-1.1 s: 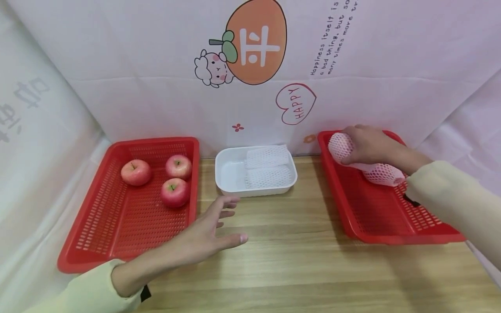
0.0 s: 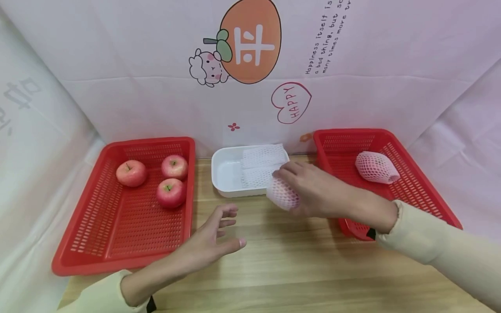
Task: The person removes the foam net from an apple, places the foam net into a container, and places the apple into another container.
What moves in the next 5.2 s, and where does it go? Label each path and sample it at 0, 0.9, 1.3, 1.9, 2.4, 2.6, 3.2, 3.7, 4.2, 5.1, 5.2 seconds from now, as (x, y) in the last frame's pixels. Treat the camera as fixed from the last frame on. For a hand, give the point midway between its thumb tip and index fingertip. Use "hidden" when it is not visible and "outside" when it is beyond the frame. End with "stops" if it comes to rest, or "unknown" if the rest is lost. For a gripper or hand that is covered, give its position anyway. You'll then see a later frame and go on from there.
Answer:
red-yellow apple: (285, 192) (263, 234) (263, 236) (262, 235) (265, 233) (265, 232) (264, 231) (265, 227) (263, 230) (260, 235) (260, 235)
white foam net: (283, 192) (262, 235) (261, 237) (260, 236) (263, 233) (264, 232) (264, 231) (264, 227) (263, 230) (259, 235) (259, 236)
left hand: (248, 224) (248, 237) (247, 238) (246, 238) (245, 236) (245, 236) (245, 234) (243, 228) (247, 228) (258, 231) (257, 232)
right hand: (286, 194) (266, 235) (264, 238) (261, 240) (269, 230) (270, 230) (268, 231) (268, 227) (266, 231) (259, 236) (257, 236)

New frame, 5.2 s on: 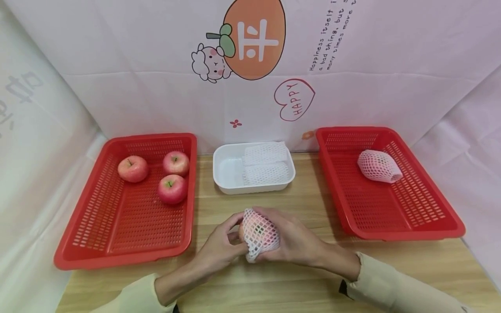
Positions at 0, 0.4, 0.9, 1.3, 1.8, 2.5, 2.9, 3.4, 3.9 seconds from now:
red-yellow apple: (261, 232) (255, 232) (248, 229) (241, 227) (226, 224) (184, 202) (156, 188) (137, 179) (133, 181)
white foam net: (260, 233) (257, 234) (256, 230) (254, 228) (250, 218) (248, 162) (248, 146) (243, 148) (238, 153)
left hand: (258, 229) (254, 228) (250, 226) (245, 223) (233, 217) (187, 194) (159, 180) (140, 168) (136, 169)
right hand: (258, 233) (257, 233) (262, 229) (264, 225) (267, 217) (261, 159) (258, 142) (251, 143) (246, 148)

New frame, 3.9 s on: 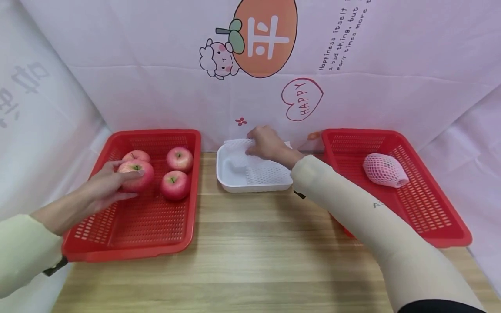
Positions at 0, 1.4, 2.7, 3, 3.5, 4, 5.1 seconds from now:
red-yellow apple: (136, 176) (144, 182) (135, 190) stops
white foam net: (243, 151) (236, 160) (242, 161) stops
left hand: (139, 164) (151, 175) (136, 171) (137, 165) (153, 156) (177, 158) (225, 188)
right hand: (250, 147) (243, 154) (257, 138) (273, 131) (319, 120) (366, 128) (381, 163)

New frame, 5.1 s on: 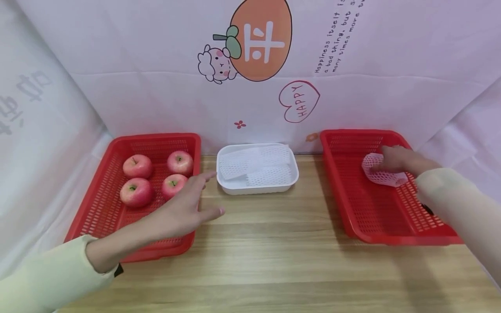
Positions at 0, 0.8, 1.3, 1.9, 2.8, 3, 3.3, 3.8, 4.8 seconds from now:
red-yellow apple: (381, 169) (380, 169) (379, 169) (377, 166) (366, 149) (356, 151) (333, 166) (299, 200) (272, 241)
white foam net: (383, 171) (381, 171) (379, 171) (377, 168) (364, 150) (354, 151) (331, 166) (296, 200) (271, 241)
left hand: (224, 189) (247, 215) (250, 223) (249, 222) (246, 225) (247, 225) (247, 226) (247, 226) (253, 243)

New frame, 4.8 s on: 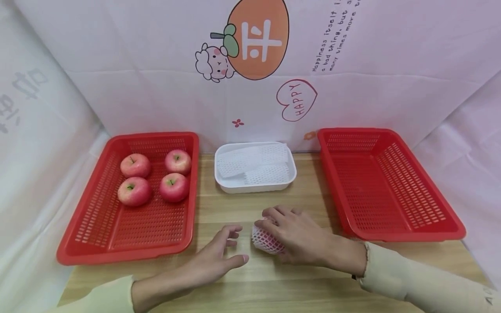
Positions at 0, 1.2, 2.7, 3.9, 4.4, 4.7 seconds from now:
red-yellow apple: (270, 238) (270, 239) (273, 234) (268, 235) (262, 237) (258, 240)
white foam net: (268, 238) (268, 239) (271, 234) (265, 235) (260, 236) (256, 239)
right hand: (271, 240) (271, 239) (274, 233) (267, 236) (260, 238) (255, 243)

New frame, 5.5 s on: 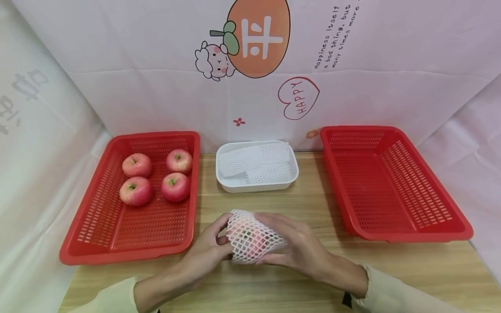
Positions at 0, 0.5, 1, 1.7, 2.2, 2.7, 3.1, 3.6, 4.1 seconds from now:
red-yellow apple: (247, 237) (238, 233) (230, 233) (194, 213) (169, 209) (169, 215) (169, 219) (169, 222) (170, 224)
white foam net: (254, 237) (251, 234) (249, 233) (257, 204) (261, 171) (253, 156) (247, 161) (241, 166) (241, 171)
left hand: (247, 230) (242, 229) (238, 226) (201, 202) (178, 199) (178, 205) (181, 213) (182, 217) (181, 220)
right hand: (261, 240) (261, 236) (260, 234) (273, 205) (271, 167) (261, 151) (255, 156) (245, 164) (246, 168)

